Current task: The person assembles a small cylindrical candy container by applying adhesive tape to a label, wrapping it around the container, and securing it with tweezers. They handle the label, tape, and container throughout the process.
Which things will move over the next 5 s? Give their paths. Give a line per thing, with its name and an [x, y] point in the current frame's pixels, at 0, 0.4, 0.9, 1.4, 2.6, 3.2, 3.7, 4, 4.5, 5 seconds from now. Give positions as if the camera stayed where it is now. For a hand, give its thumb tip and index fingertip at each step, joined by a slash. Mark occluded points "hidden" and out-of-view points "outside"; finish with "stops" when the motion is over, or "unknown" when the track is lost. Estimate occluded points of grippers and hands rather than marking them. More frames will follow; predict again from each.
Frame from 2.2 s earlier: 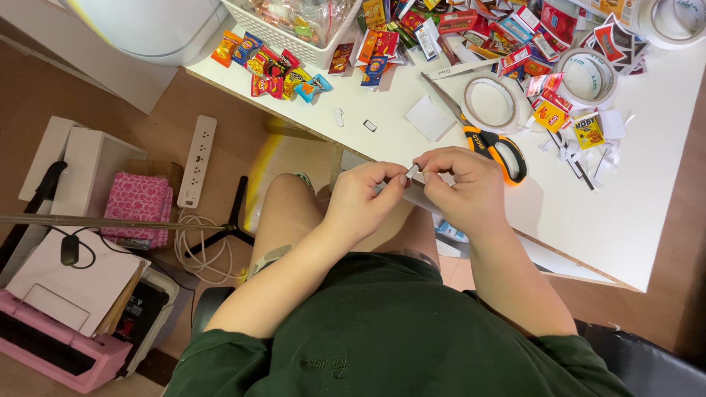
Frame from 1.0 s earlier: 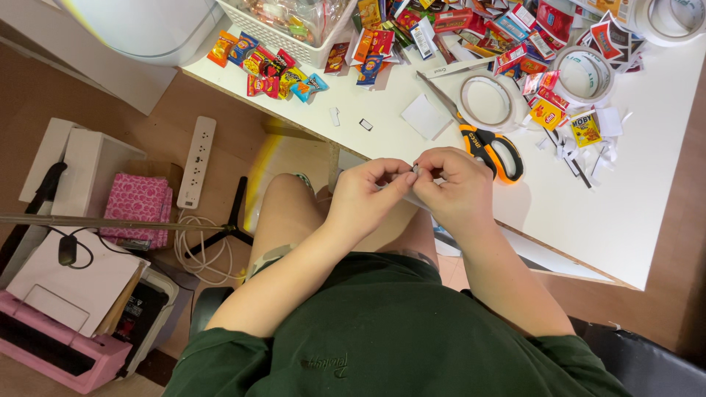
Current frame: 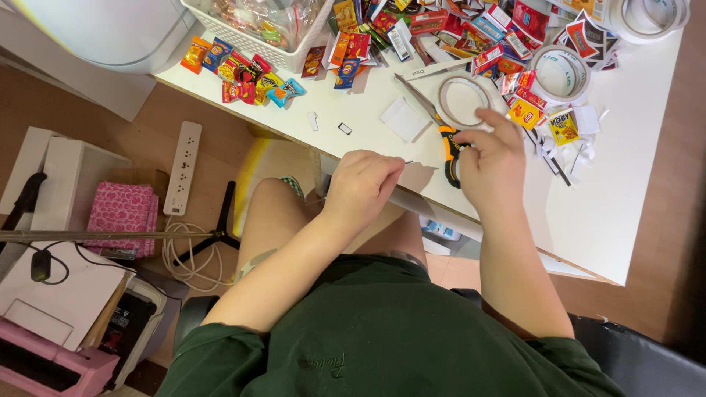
small black paper strip: [408, 162] [410, 160] [418, 144] [388, 149] [370, 182] [359, 195] [357, 201] [352, 198] [346, 194] [339, 189]
brown candy label with white back: [406, 118] [406, 118] [406, 118] [381, 147] [359, 180] [343, 194] [341, 202] [336, 204] [341, 206] [327, 196]
left hand: [396, 167]/[402, 164] [406, 167]/[406, 168] [413, 176]/[398, 141] [378, 205]/[385, 163] [360, 194]/[364, 185] [355, 203]/[356, 203] [345, 207]/[346, 216] [343, 208]/[343, 211] [343, 205]/[343, 216] [338, 199]/[340, 208]
right hand: [478, 145]/[461, 139] [422, 160]/[419, 159] [430, 144]/[428, 144] [397, 144]/[397, 146] [379, 176]/[378, 179] [367, 187]/[373, 189] [366, 197]/[375, 171] [348, 203]/[361, 164] [358, 194]/[373, 172] [359, 185]/[367, 157]

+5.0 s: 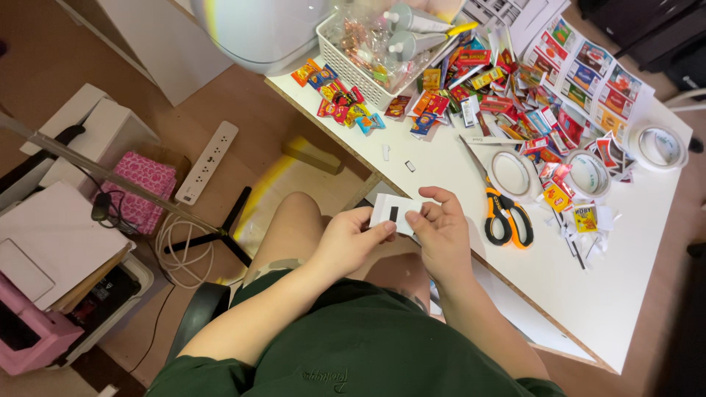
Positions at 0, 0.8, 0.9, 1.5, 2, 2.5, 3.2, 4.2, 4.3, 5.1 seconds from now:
small black paper strip: [394, 214] [371, 208] [373, 210] hidden hidden [372, 203] [389, 220] hidden hidden hidden
brown candy label with white back: [395, 214] [372, 207] [373, 208] [371, 214] [373, 211] [371, 200] [390, 220] [396, 216] stops
left hand: [395, 222]/[392, 230] [365, 219]/[368, 228] [364, 221]/[367, 228] [364, 238]/[363, 240] [376, 238]/[372, 231] [367, 220]/[369, 224] [377, 222]/[378, 232] [384, 225]/[386, 217] [389, 233]/[387, 216] [377, 219]/[377, 212]
right hand: [411, 215]/[423, 194] [385, 230]/[392, 225] [367, 232]/[373, 225] [377, 232]/[377, 232] [376, 232]/[378, 231] [418, 218]/[414, 216] [413, 227]/[411, 208] [399, 228]/[399, 223] [399, 226]/[398, 221] [396, 232]/[423, 191]

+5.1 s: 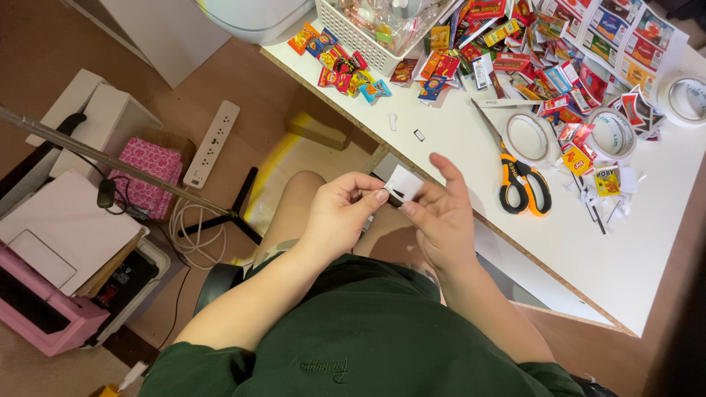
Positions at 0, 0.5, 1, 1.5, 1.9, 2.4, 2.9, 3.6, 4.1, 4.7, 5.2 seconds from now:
brown candy label with white back: [403, 185] [392, 188] [391, 190] [386, 194] [393, 192] [381, 185] [381, 195] [376, 208] [377, 186] [433, 183] [437, 187]
left hand: [383, 194]/[383, 186] [373, 187]/[373, 182] [377, 190]/[375, 182] [372, 187]/[371, 181] [377, 196]/[377, 189] [369, 193]/[369, 187] [374, 207]/[377, 204] [364, 213]/[367, 214] [357, 188]/[363, 184] [418, 178]/[420, 174] [421, 183]/[423, 180]
right hand: [404, 206]/[431, 162] [385, 209]/[391, 196] [381, 212]/[386, 204] [384, 217]/[379, 203] [383, 211]/[385, 204] [384, 206]/[387, 200] [384, 203]/[385, 202] [382, 208]/[380, 208] [431, 191]/[430, 190] [535, 168]/[517, 164] [448, 187]/[454, 175]

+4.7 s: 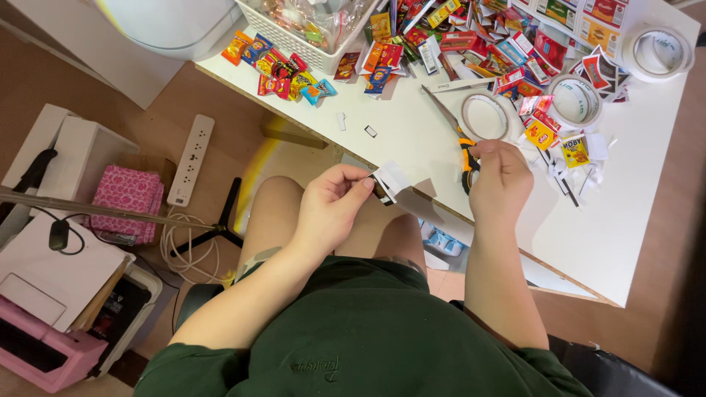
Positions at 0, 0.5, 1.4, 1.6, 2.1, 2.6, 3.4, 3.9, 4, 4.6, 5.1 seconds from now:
brown candy label with white back: [387, 183] [392, 186] [363, 206] [360, 212] [354, 220] [354, 213] [352, 219] [354, 205] [357, 204] [349, 209] [294, 209]
left hand: [370, 180]/[373, 175] [374, 184]/[377, 181] [353, 204]/[355, 197] [345, 209]/[348, 205] [331, 203]/[342, 220] [346, 218]/[349, 223] [339, 216]/[346, 222] [333, 211]/[338, 212] [336, 214]/[340, 205] [338, 209]/[340, 199] [287, 211]/[287, 207]
right hand: [495, 152]/[476, 150] [404, 184]/[408, 171] [377, 190]/[372, 187] [370, 194]/[365, 192] [365, 201]/[360, 200] [359, 210]/[354, 198] [369, 212]/[346, 217] [365, 211]/[369, 180] [367, 206]/[373, 181] [362, 206]/[362, 189] [297, 204]/[287, 189]

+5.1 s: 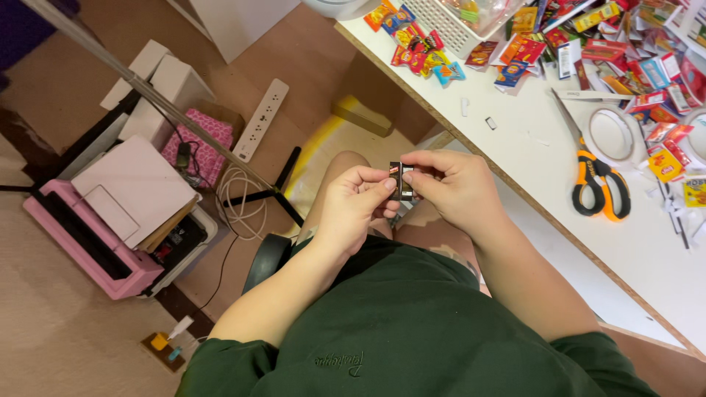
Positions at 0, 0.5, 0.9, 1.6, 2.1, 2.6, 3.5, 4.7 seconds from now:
brown candy label with white back: [402, 181] [392, 181] [388, 175] [390, 184] [389, 186] [383, 189] [383, 186] [405, 227]
left hand: [393, 181]/[389, 178] [385, 184]/[380, 177] [375, 172]/[376, 172] [380, 180]/[379, 182] [382, 184]/[380, 184] [385, 184]/[380, 188] [372, 172]/[378, 191] [412, 247]/[417, 220]
right hand: [409, 176]/[405, 159] [402, 177]/[402, 161] [398, 176]/[398, 155] [398, 180]/[397, 165] [396, 184]/[395, 169] [390, 197]/[392, 166] [387, 194]/[384, 205] [410, 226]/[404, 208]

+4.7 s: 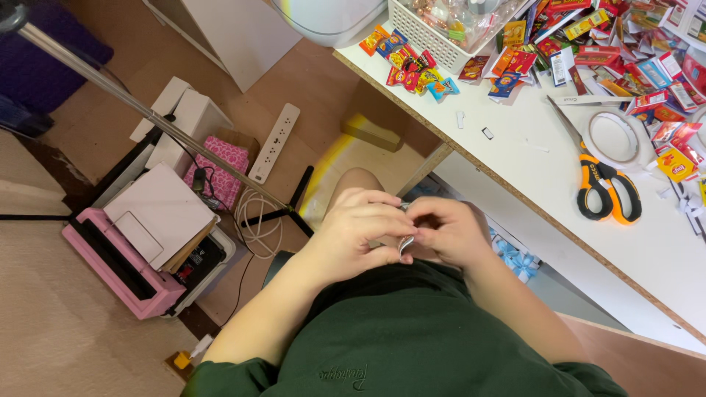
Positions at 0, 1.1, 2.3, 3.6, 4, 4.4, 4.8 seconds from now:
brown candy label with white back: [405, 239] [404, 249] [402, 248] [404, 200] [416, 214] [422, 222] [406, 203]
left hand: [411, 258]/[414, 232] [409, 270]/[412, 239] [403, 267]/[412, 236] [409, 202]/[406, 178] [417, 220]/[420, 198] [416, 217]/[417, 215] [399, 196]/[397, 180]
right hand: [411, 239]/[405, 221] [417, 252]/[418, 255] [422, 256]/[412, 253] [391, 266]/[403, 202] [419, 225]/[419, 220] [425, 234]/[417, 227] [408, 228]/[404, 201]

